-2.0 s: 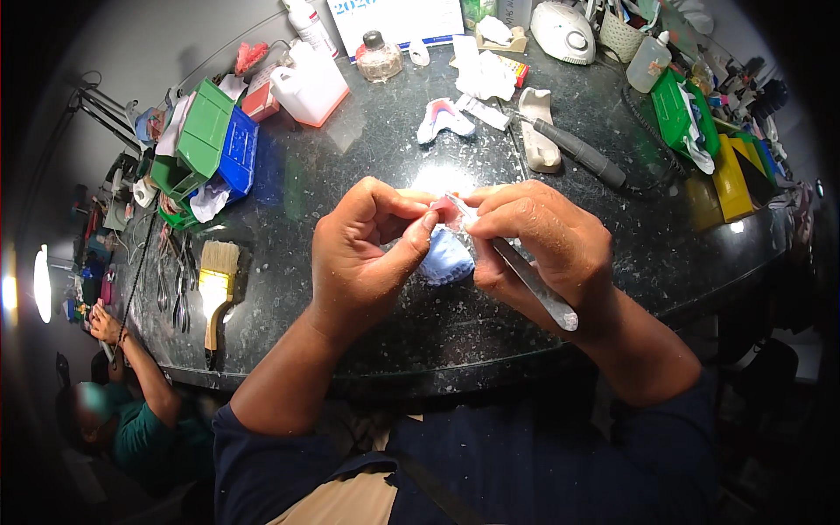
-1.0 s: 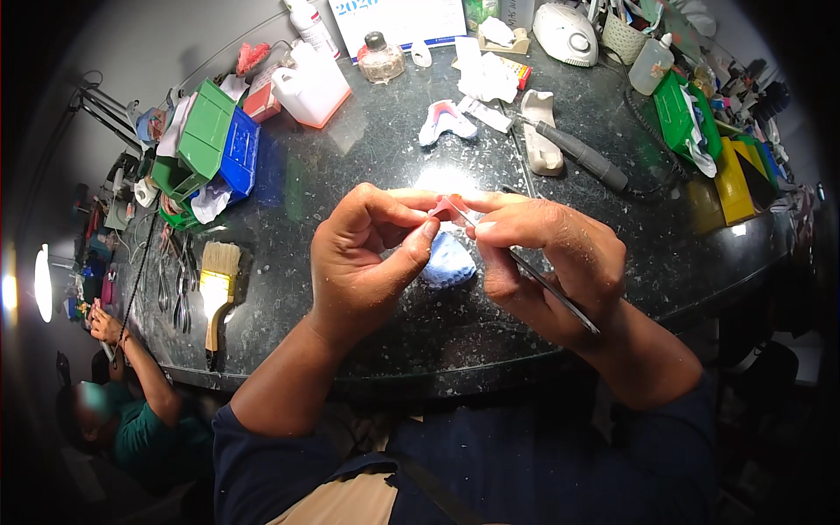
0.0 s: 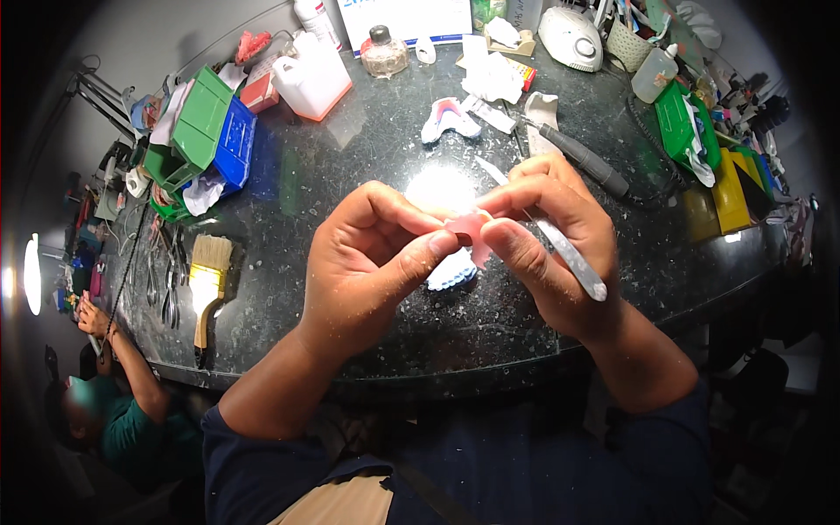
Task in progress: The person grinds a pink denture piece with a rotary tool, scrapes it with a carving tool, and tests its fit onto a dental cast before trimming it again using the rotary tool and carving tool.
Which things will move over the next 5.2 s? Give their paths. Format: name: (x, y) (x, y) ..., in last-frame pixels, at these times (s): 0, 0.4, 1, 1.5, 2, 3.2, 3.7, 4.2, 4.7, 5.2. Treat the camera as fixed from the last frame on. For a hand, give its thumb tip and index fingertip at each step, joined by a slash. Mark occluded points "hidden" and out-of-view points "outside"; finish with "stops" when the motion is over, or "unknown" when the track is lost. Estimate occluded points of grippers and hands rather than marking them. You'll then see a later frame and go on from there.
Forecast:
pink denture piece: (470, 230) (476, 242) (478, 245) (484, 239) (465, 228) (458, 226) (463, 216) (465, 226) (460, 224) (440, 203)
metal carving scalpel: (549, 234) (550, 246) (550, 247) (558, 240) (541, 266) (544, 269) (537, 228) (525, 245) (529, 239) (510, 218)
left hand: (443, 237)/(424, 219) (451, 259)/(453, 227) (458, 259)/(452, 229) (455, 252)/(446, 230) (438, 231)/(431, 211) (436, 233)/(433, 218) (434, 220)/(425, 204) (445, 230)/(443, 210) (440, 215)/(439, 208) (418, 199)/(409, 196)
right hand: (488, 232)/(492, 206) (484, 249)/(496, 221) (487, 249)/(498, 230) (499, 235)/(500, 222) (498, 244)/(506, 213) (501, 247)/(507, 231) (497, 212)/(496, 199) (475, 235)/(492, 215) (474, 233)/(489, 213) (505, 200)/(500, 181)

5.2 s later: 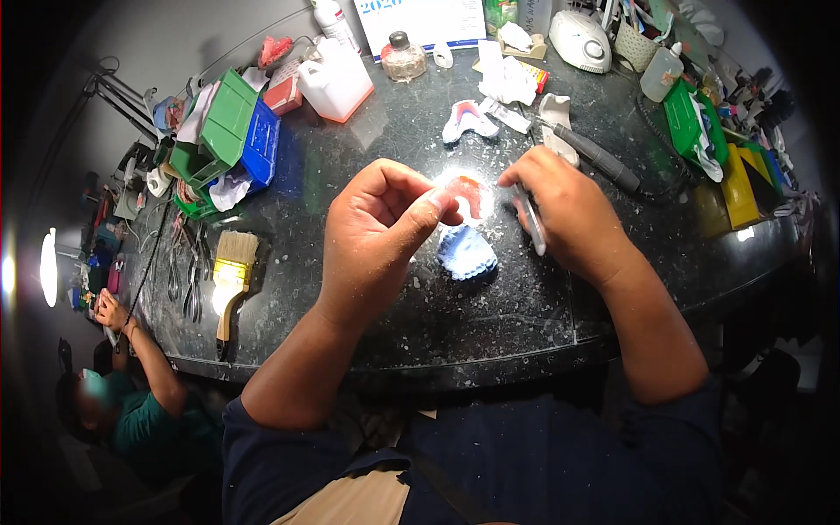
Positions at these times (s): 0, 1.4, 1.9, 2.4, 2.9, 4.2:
pink denture piece: (463, 197) (495, 214) (494, 211) (476, 179) (483, 185) (487, 196)
metal carving scalpel: (528, 214) (504, 218) stops
gray rotary tool handpiece: (593, 155) (593, 155) (593, 155) (587, 144) (584, 153) (538, 208)
left hand: (443, 192)/(434, 190) (472, 242)/(469, 210) (474, 226)/(472, 199) (445, 188)/(461, 147) (457, 195)/(465, 152) (476, 214)/(477, 164)
right hand: (523, 196)/(518, 179) (504, 213)/(498, 186) (507, 213)/(498, 167) (579, 139)/(587, 131) (550, 167)/(553, 161) (496, 235)/(527, 197)

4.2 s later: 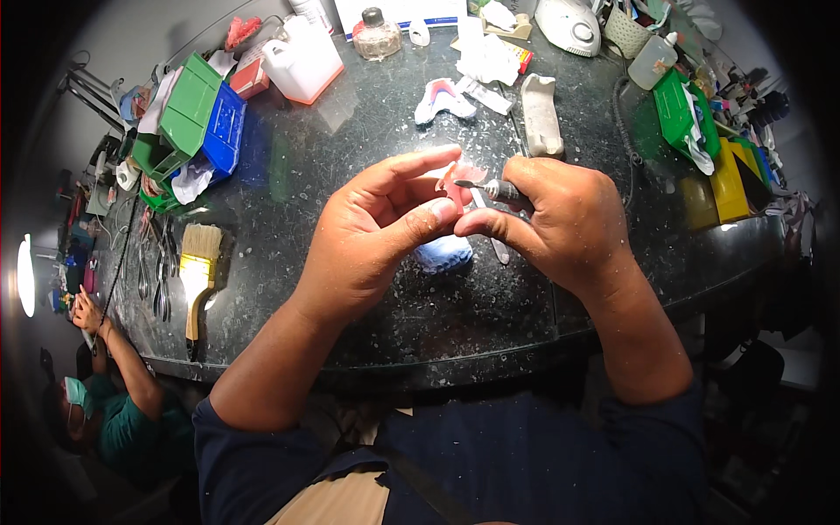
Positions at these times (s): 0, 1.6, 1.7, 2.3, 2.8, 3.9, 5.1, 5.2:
right hand: (470, 225)/(506, 183) (467, 217)/(499, 187) (467, 218)/(499, 188) (465, 216)/(495, 187) (465, 217)/(495, 189) (464, 219)/(517, 198) stops

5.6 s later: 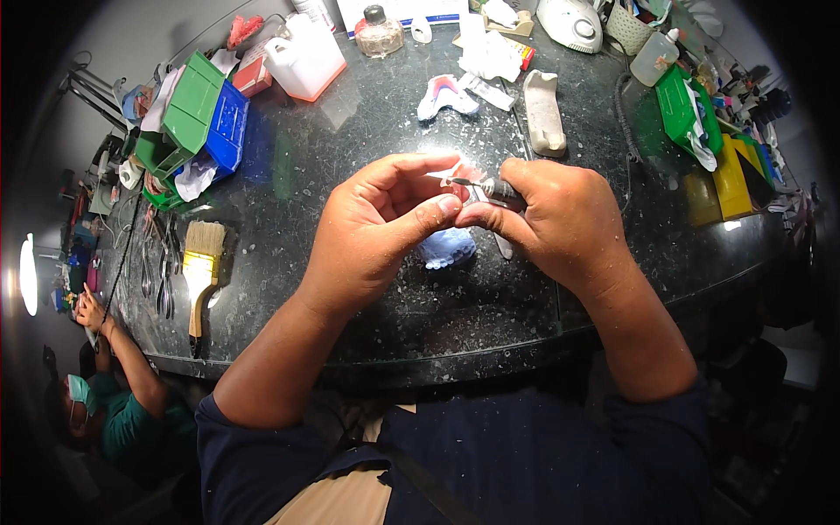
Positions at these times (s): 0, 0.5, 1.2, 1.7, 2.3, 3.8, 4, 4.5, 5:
gray rotary tool handpiece: (511, 192) (509, 192) (512, 188) (510, 195) (510, 190) (512, 188) (510, 192) (545, 173) (549, 142)
left hand: (451, 197)/(455, 154) (450, 198)/(453, 156) (448, 195)/(452, 151) (451, 195)/(454, 154) (448, 196)/(452, 156) (449, 193)/(451, 155) (444, 191)/(448, 152) (443, 189)/(456, 159) (432, 203)/(435, 128)
right hand: (470, 211)/(508, 188) (469, 211)/(512, 192) (472, 207)/(498, 175) (471, 209)/(507, 185) (470, 209)/(501, 181) (469, 207)/(504, 182) (470, 209)/(503, 182) (494, 181)/(498, 170) (530, 140)/(544, 131)

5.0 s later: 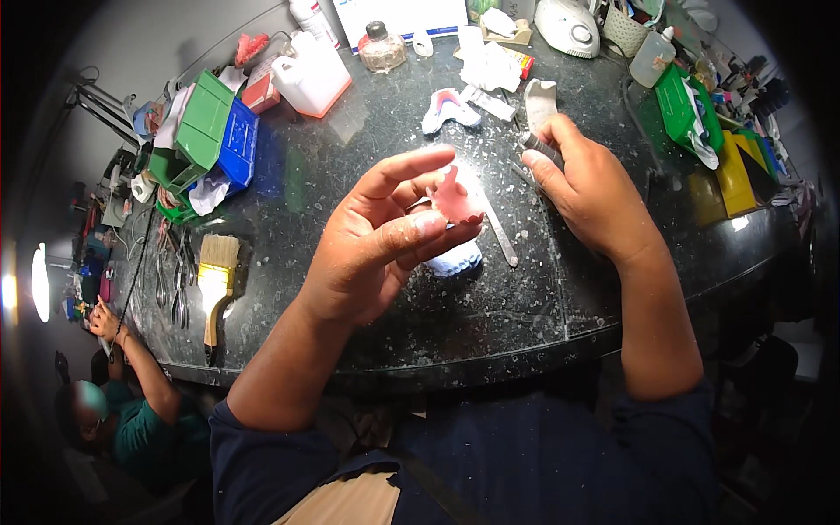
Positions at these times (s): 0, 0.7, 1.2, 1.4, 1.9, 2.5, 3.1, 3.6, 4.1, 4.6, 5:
pink denture piece: (454, 199) (437, 184) (438, 200) (428, 188) (431, 184) (432, 195) (432, 194) (434, 193) (440, 192) stops
metal carving scalpel: (495, 222) (482, 203) (486, 197) (505, 172) (517, 159) (490, 233) (487, 235) (492, 232) (496, 231) stops
gray rotary tool handpiece: (545, 152) (568, 175) stops
left hand: (435, 215)/(437, 142) (431, 218)/(411, 138) (424, 202)/(408, 181) (405, 182)/(406, 154) (411, 184)/(395, 176) (425, 210)/(400, 201) (430, 212)/(406, 202) (429, 210)/(407, 202) (428, 209)/(413, 200) stops
right hand: (531, 149)/(545, 139) (486, 215)/(500, 200) (507, 205)/(511, 195) (504, 183)/(505, 166) (529, 157)/(515, 147) (473, 244)/(480, 219) (482, 238)/(476, 218) (484, 233)/(474, 216) (485, 230)/(479, 215) (487, 227)/(482, 212) (487, 228)/(480, 218)

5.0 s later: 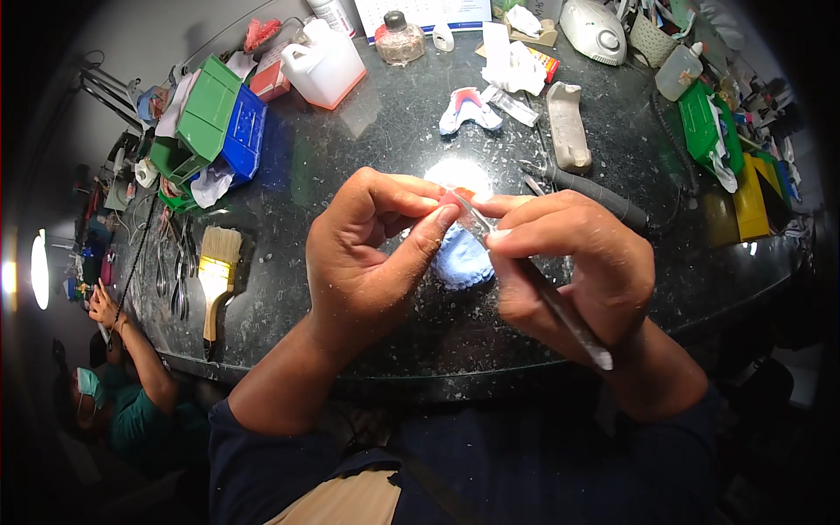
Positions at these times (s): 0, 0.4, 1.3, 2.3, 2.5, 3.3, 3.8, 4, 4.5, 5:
metal carving scalpel: (532, 274) (541, 254) (540, 264) (543, 243) (542, 249) (541, 256) (545, 256) (544, 257) (550, 257) (541, 277)
right hand: (508, 247)/(503, 240) (498, 242)/(510, 212) (504, 237)/(506, 223) (502, 233)/(507, 208) (496, 236)/(505, 211) (500, 241)/(508, 223) (501, 240)/(512, 224) (503, 241)/(510, 224) (501, 245)/(510, 221) (503, 239)/(503, 226)

